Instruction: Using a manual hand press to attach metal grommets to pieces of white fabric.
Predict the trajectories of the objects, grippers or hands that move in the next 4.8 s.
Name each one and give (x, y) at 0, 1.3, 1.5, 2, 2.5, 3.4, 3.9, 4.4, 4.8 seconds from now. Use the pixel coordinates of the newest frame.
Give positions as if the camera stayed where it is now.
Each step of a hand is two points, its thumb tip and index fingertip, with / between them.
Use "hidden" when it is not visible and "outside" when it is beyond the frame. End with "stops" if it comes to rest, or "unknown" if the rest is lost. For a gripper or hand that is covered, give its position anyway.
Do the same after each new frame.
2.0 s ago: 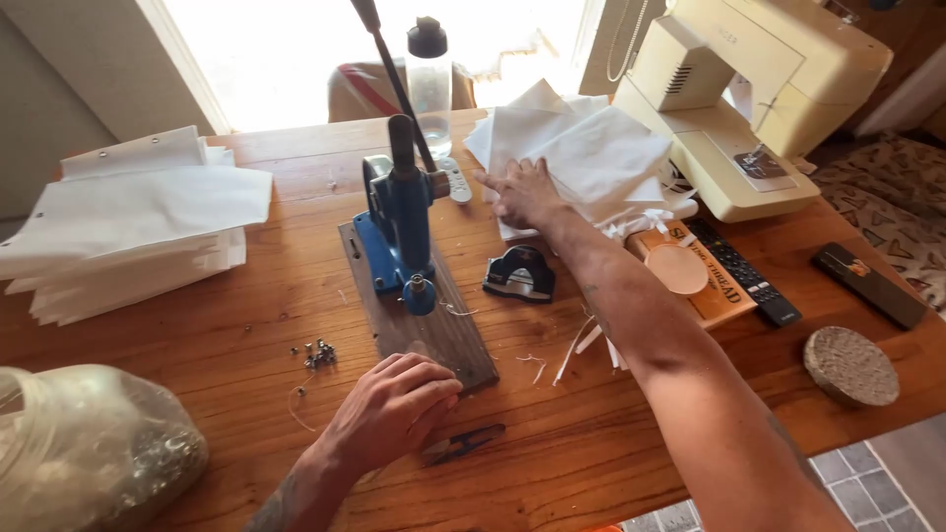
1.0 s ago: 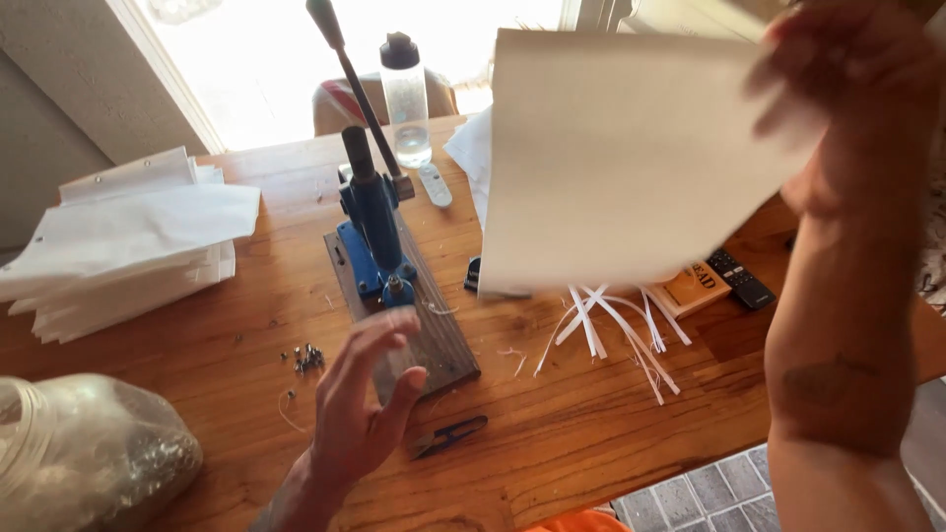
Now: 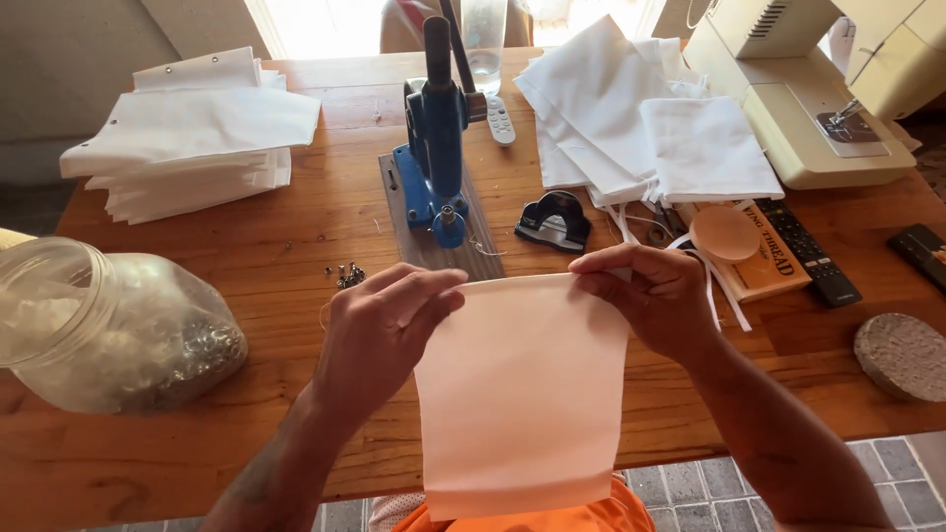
white fabric bag: (520, 393) (530, 433) (559, 415) (534, 423) (528, 415) (521, 416) (522, 418) (519, 406) (516, 399)
left hand: (462, 296)/(470, 281) (530, 406)/(523, 390) (450, 470)/(477, 469) (481, 415)/(405, 422) (480, 352)/(388, 397) (491, 357)/(400, 402) (488, 354)/(418, 335) (434, 343)/(424, 326) (436, 327)/(433, 317)
right hand: (575, 281)/(574, 267) (585, 400)/(544, 392) (641, 377)/(639, 387) (583, 383)/(662, 394) (571, 337)/(648, 353) (564, 348)/(552, 317) (545, 340)/(550, 324) (549, 328)/(556, 317) (551, 317)/(559, 309)

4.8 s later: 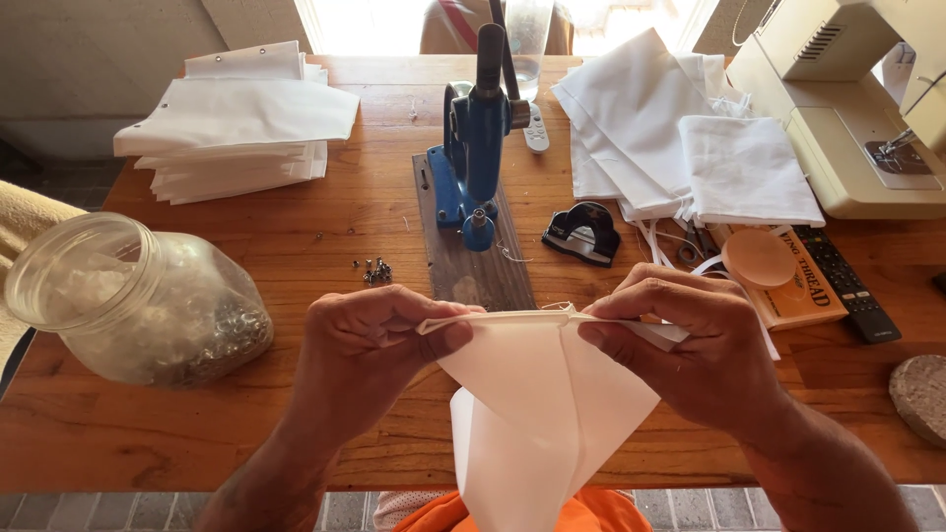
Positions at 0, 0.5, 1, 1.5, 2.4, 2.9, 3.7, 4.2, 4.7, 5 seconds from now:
white fabric bag: (540, 411) (539, 409) (541, 401) (541, 400) (531, 407) (502, 366) (496, 359) (506, 356) (551, 390) (533, 427)
left hand: (466, 331)/(463, 321) (454, 332)/(430, 337) (451, 331)/(447, 313) (432, 317)/(427, 320) (543, 319)/(542, 315) (484, 286)/(482, 279) (479, 273)/(480, 267) (489, 274)/(488, 261) (416, 493)/(477, 315) (471, 391)/(485, 389)
right hand: (582, 332)/(590, 325) (585, 325)/(589, 313) (589, 322)/(594, 312) (588, 321)/(597, 314) (563, 333)/(568, 320) (614, 292)/(621, 283) (621, 281)/(640, 294) (757, 396)/(707, 350) (652, 460)/(663, 381) (643, 488)/(600, 351)

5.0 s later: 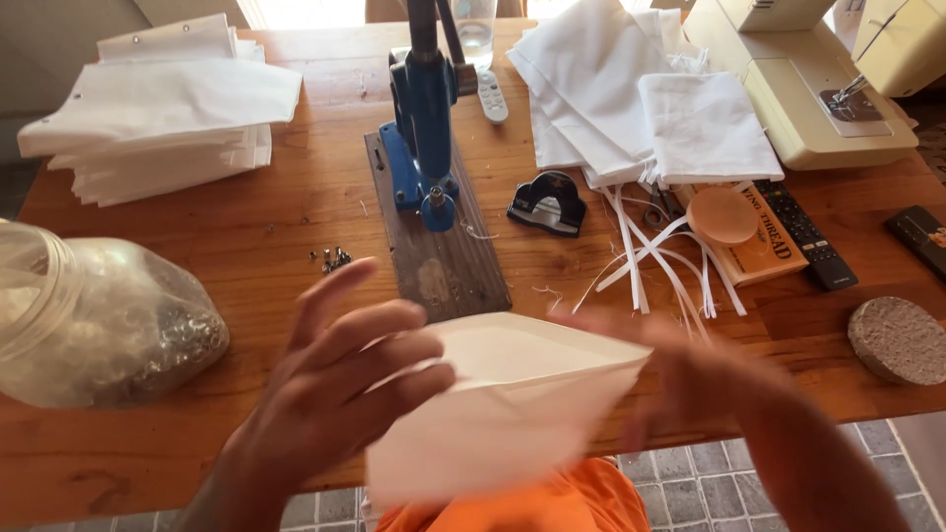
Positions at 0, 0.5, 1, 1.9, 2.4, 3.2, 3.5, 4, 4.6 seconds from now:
white fabric bag: (500, 409) (479, 403) (482, 396) (547, 384) (507, 396) (565, 385) (567, 387) (541, 376) (461, 400)
black two-hole punch: (547, 204) (531, 203) (471, 245) (563, 228) (546, 222) (560, 221) (565, 243) (523, 250) (448, 262)
left hand: (432, 378)/(447, 375) (451, 334)/(439, 335) (458, 324)/(445, 320) (514, 314)/(503, 314) (452, 327)/(446, 325) (545, 278)/(537, 279) (541, 305)/(536, 312) (486, 325)/(499, 340) (425, 330)/(429, 336)
right hand: (619, 455)/(568, 323) (535, 216)/(548, 179) (473, 266)/(468, 215) (565, 242)/(562, 194) (554, 220)/(551, 183) (569, 240)/(582, 186) (576, 252)/(579, 221) (540, 253)/(541, 228) (505, 304)/(509, 310)

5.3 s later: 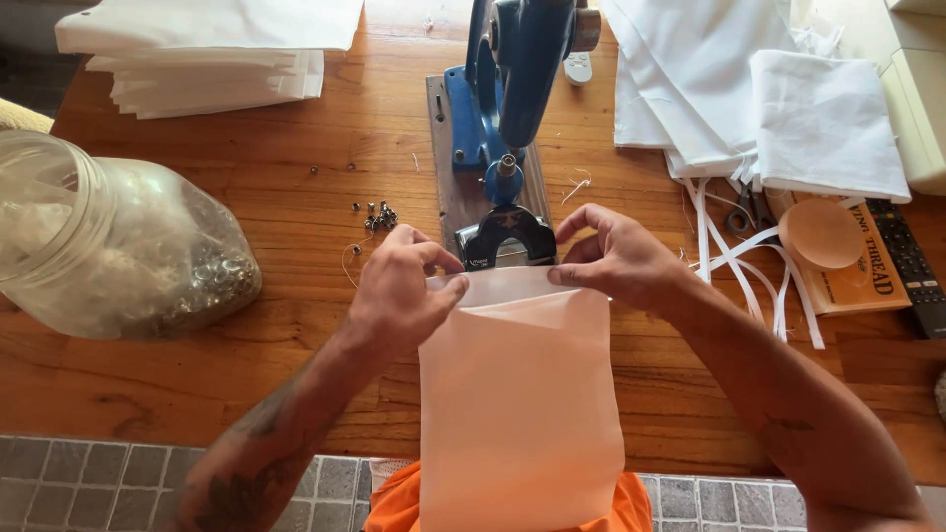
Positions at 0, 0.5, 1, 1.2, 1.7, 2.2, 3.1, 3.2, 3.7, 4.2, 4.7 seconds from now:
white fabric bag: (517, 399) (516, 394) (514, 380) (514, 379) (510, 378) (511, 378) (510, 379) (516, 377) stops
left hand: (462, 286)/(459, 274) (459, 272)/(463, 244) (453, 252)/(465, 231) (455, 253)/(464, 234) (448, 251)/(462, 233) stops
right hand: (550, 282)/(552, 243) (551, 270)/(539, 227) (546, 245)/(535, 228) (551, 246)/(540, 229) (551, 237)/(529, 203) (550, 236)/(525, 212) (552, 238)/(521, 215) (549, 235)/(523, 217) (547, 229)/(522, 219) (546, 233)/(515, 210) (550, 233)/(533, 223)

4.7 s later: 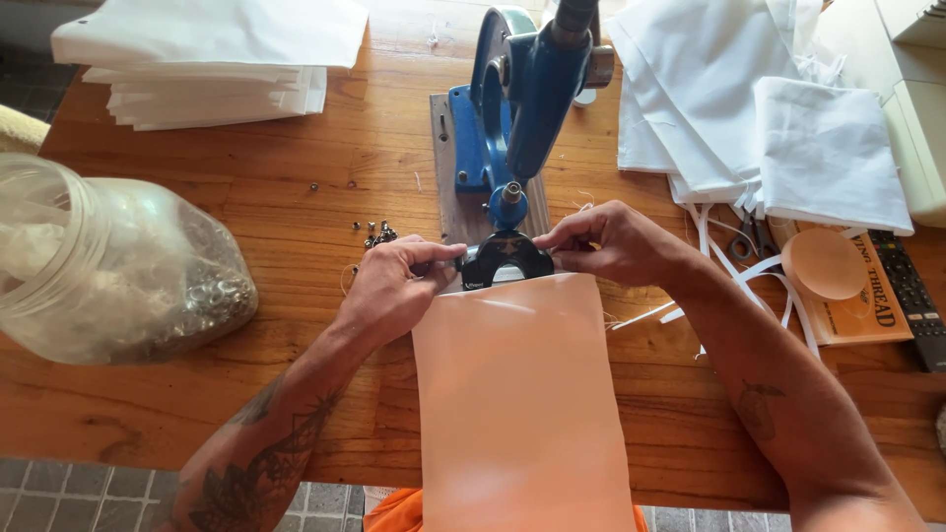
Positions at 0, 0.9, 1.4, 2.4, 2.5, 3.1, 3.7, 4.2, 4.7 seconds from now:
white fabric bag: (519, 402) (523, 399) (523, 401) (518, 412) (519, 413) (546, 438) (539, 443) (545, 495) outside
black two-hole punch: (506, 260) (511, 252) (506, 253) (511, 268) (511, 265) (518, 283) (549, 248) (548, 268) (548, 268)
left hand: (455, 276)/(467, 251) (499, 255)/(480, 235) (500, 255)/(480, 236) (506, 260)/(496, 237) (500, 264)/(489, 257) (490, 371)/(499, 364) (494, 377)/(502, 384) (483, 453)/(509, 482) outside
right hand: (555, 260)/(538, 249) (552, 256)/(536, 234) (523, 247)/(521, 235) (524, 262)/(527, 252) (526, 263)/(529, 253) (538, 276)/(548, 277) (568, 240)/(573, 251) (583, 453)/(579, 438) outside

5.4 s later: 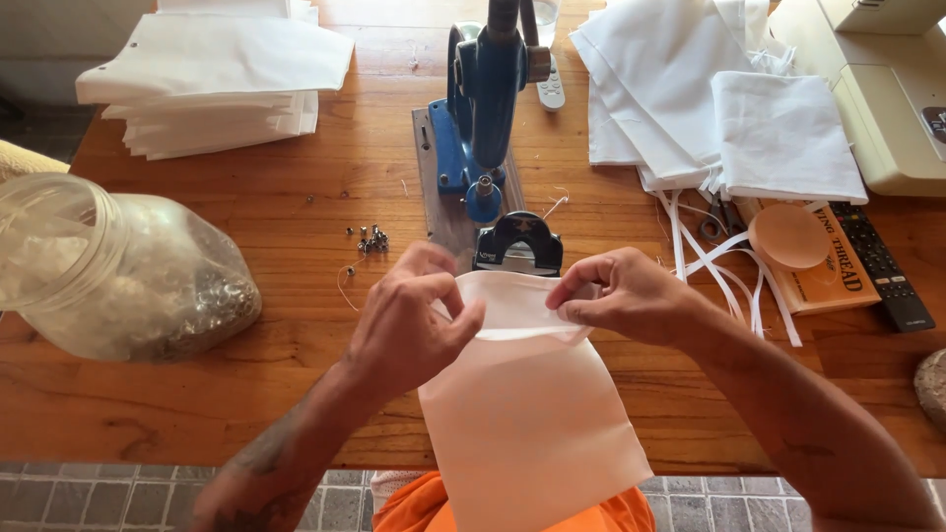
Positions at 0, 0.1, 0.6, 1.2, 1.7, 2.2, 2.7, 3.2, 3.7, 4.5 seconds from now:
white fabric bag: (528, 399) (529, 399) (517, 398) (505, 396) (495, 395) (495, 391) (503, 393) stops
left hand: (486, 307)/(454, 321) (478, 314)/(463, 300) (471, 278)/(474, 243) (472, 254)/(483, 240) (460, 259)/(472, 248) (464, 258)/(472, 241) (456, 260)/(471, 243) (456, 260)/(470, 244) (456, 260)/(469, 243) (465, 247)/(470, 244)
right hand: (569, 317)/(551, 309) (563, 304)/(550, 295) (566, 277)/(553, 232) (554, 260)/(539, 238) (551, 267)/(535, 250) (555, 265)/(541, 244) (553, 265)/(540, 246) (556, 265)/(540, 247) (552, 255)/(520, 206) (551, 256)/(508, 227)

